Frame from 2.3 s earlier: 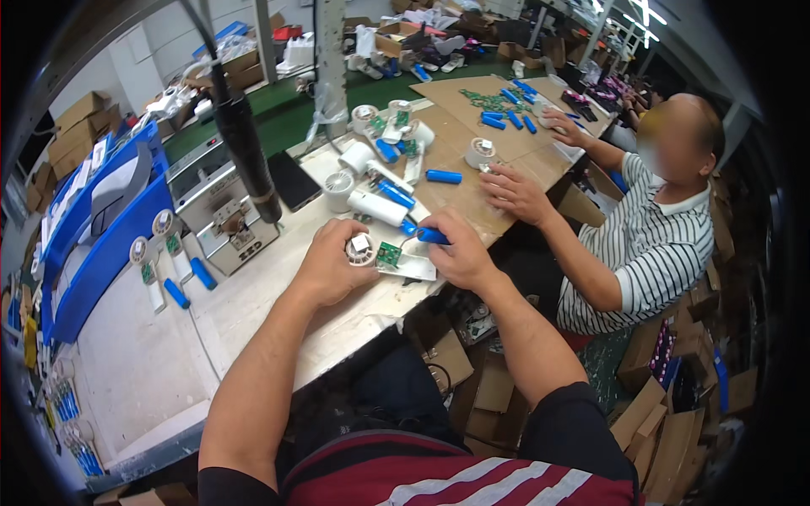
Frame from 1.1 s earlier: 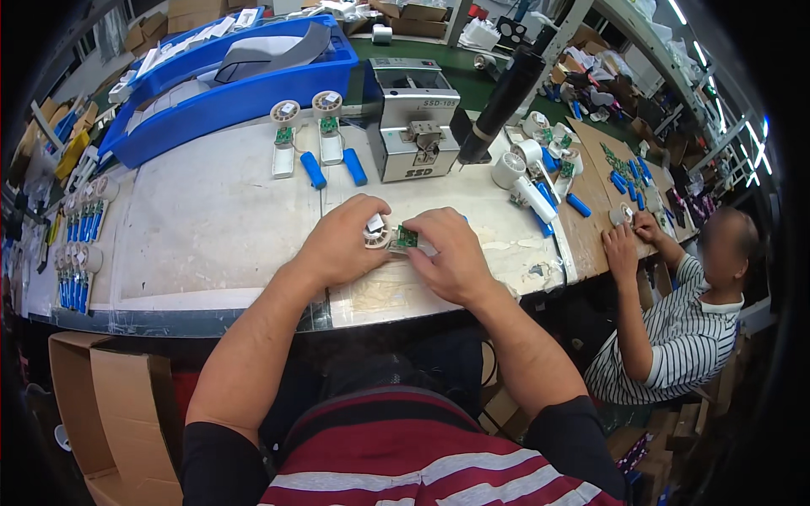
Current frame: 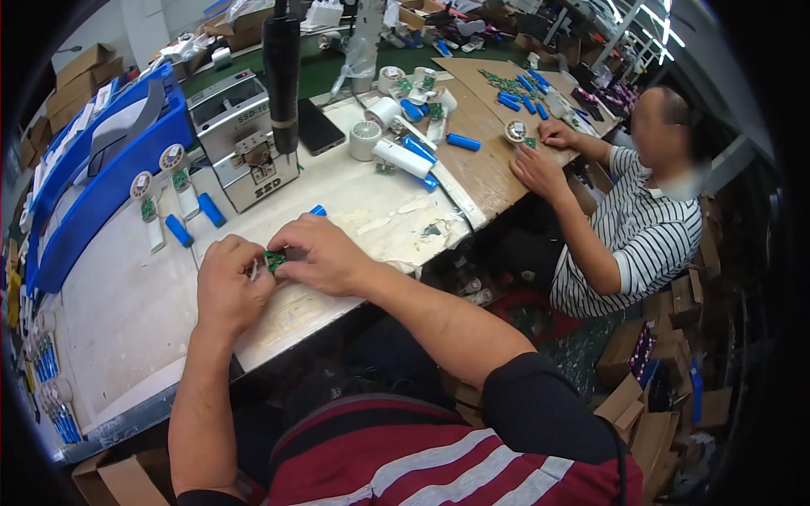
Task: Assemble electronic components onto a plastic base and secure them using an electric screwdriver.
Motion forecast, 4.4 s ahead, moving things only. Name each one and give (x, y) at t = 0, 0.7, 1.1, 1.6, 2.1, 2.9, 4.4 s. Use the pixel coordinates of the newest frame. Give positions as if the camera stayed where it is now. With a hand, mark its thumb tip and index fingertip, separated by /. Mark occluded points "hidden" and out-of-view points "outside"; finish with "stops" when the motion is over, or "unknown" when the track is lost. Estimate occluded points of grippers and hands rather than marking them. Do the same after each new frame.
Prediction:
black electric screwdriver: (282, 78) (282, 78) (282, 78) (282, 78) (282, 78) (282, 78) (254, 71)
right hand: (285, 271)/(275, 255) (275, 271)/(276, 259) (284, 270)/(280, 256) (286, 269)/(284, 254) (290, 269)/(292, 255) (284, 273)/(287, 259) (233, 102)/(240, 68)

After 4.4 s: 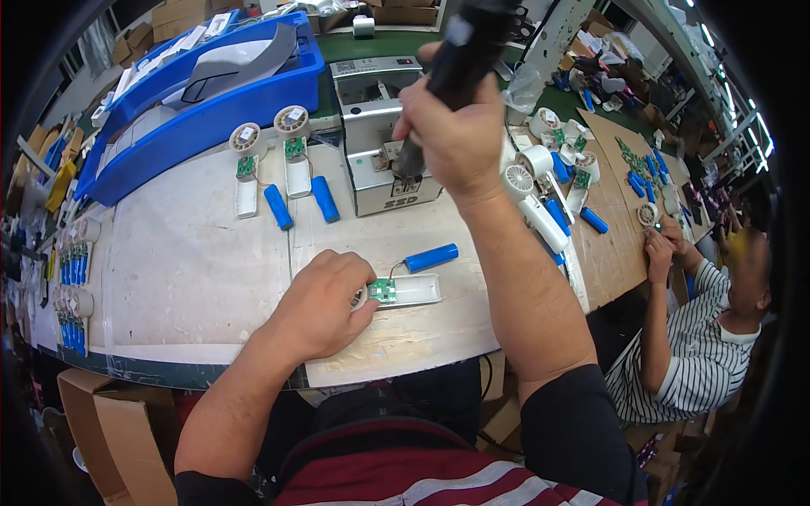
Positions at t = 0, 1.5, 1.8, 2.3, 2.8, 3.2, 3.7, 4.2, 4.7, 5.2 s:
white mini fan assembly with green circuit board and blue battery: (385, 292) (385, 292) (385, 292) (386, 293) (387, 292) (393, 290) (397, 289) (351, 291) stops
black electric screwdriver: (453, 76) (465, 80) (481, 78) (478, 81) (466, 81) (518, 91) (549, 181) (587, 193) (643, 242) (650, 253)
left hand: (368, 302)/(365, 286) (368, 299)/(365, 284) (368, 300)/(366, 284) (367, 300)/(365, 284) (366, 300)/(365, 284) (364, 302)/(364, 287) (359, 304)/(358, 285) (389, 302)/(380, 258) (437, 294)/(431, 291) (432, 307)/(433, 302)
right hand: (406, 96)/(423, 58) (413, 102)/(427, 56) (420, 100)/(437, 52) (420, 96)/(439, 51) (423, 99)/(440, 52) (459, 111)/(479, 61) (498, 197)/(515, 156) (516, 210)/(539, 154) (569, 252)/(596, 143) (585, 257)/(610, 147)

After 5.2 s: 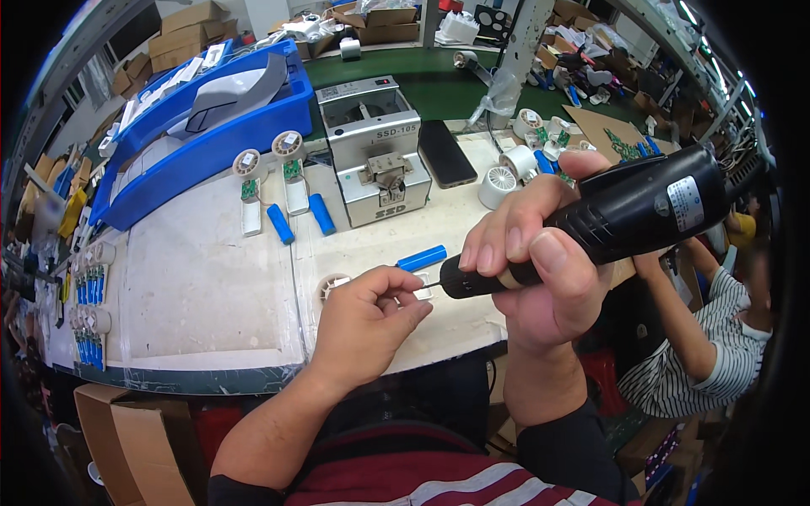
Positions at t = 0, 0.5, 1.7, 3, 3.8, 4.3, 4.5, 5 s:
white mini fan assembly with green circuit board and blue battery: (339, 288) (339, 288) (339, 288) (339, 288) (381, 299) stops
black electric screwdriver: (595, 223) (605, 243) (443, 181) (503, 235) (500, 210) (469, 209) (458, 208) (448, 208)
left hand: (421, 305)/(422, 301) (432, 308)/(431, 301) (419, 288)/(409, 288) (351, 332)/(337, 291) (377, 304)/(372, 290) (373, 305)/(364, 297) stops
right hand: (538, 238)/(554, 133) (551, 259)/(568, 146) (494, 197)/(488, 129) (420, 274)/(431, 164) (437, 230)/(451, 153) (405, 243)/(417, 170) (396, 244)/(407, 172) (388, 245)/(396, 182)

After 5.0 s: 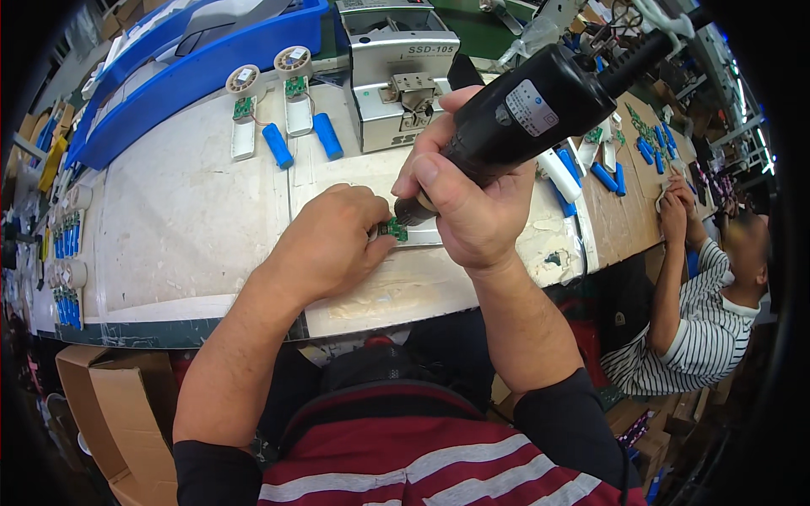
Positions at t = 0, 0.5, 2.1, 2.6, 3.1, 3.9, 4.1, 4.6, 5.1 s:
white mini fan assembly with green circuit board and blue battery: (396, 231) (398, 231) (396, 233) (393, 230) (386, 234) (386, 240) (385, 235) (214, 189) (210, 126)
black electric screwdriver: (499, 134) (539, 125) outside (564, 59) (483, 178) (455, 300) hidden (727, 133) (658, 55)
left hand: (382, 243)/(375, 233) (382, 241)/(375, 230) (379, 241)/(374, 230) (375, 249)/(372, 231) (369, 248)/(373, 228) (368, 247)/(376, 229) (356, 245)/(369, 227) (200, 174)/(209, 171) (206, 115)/(217, 101)
right hand: (419, 169)/(439, 94) (415, 151)/(433, 80) (439, 20)/outside (456, 86)/(471, 33) (416, 172)/(430, 91) (392, 195)/(407, 114) (411, 171)/(428, 93) (502, 156)/(521, 101) (480, 153)/(499, 108)

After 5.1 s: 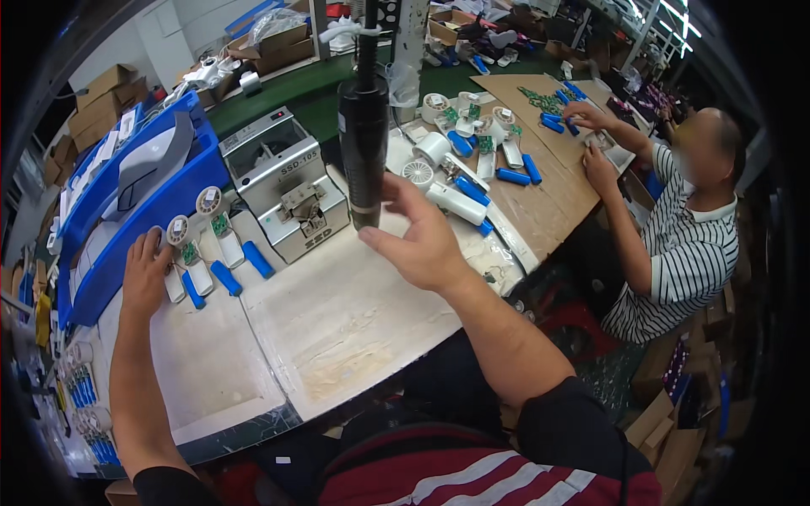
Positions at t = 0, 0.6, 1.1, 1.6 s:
white mini fan assembly with green circuit board and blue battery: (168, 272) (157, 286) stops
black electric screwdriver: (364, 152) (294, 235) stops
white mini fan assembly with green circuit board and blue battery: (444, 194) (440, 229) (363, 317) (320, 335)
left hand: (162, 262)/(166, 248) (343, 341)/(339, 329) (352, 324)/(339, 290) (315, 343)/(304, 313)
right hand: (375, 227)/(376, 181) (471, 247)/(460, 222) (401, 327)/(379, 321) (349, 320)/(331, 299)

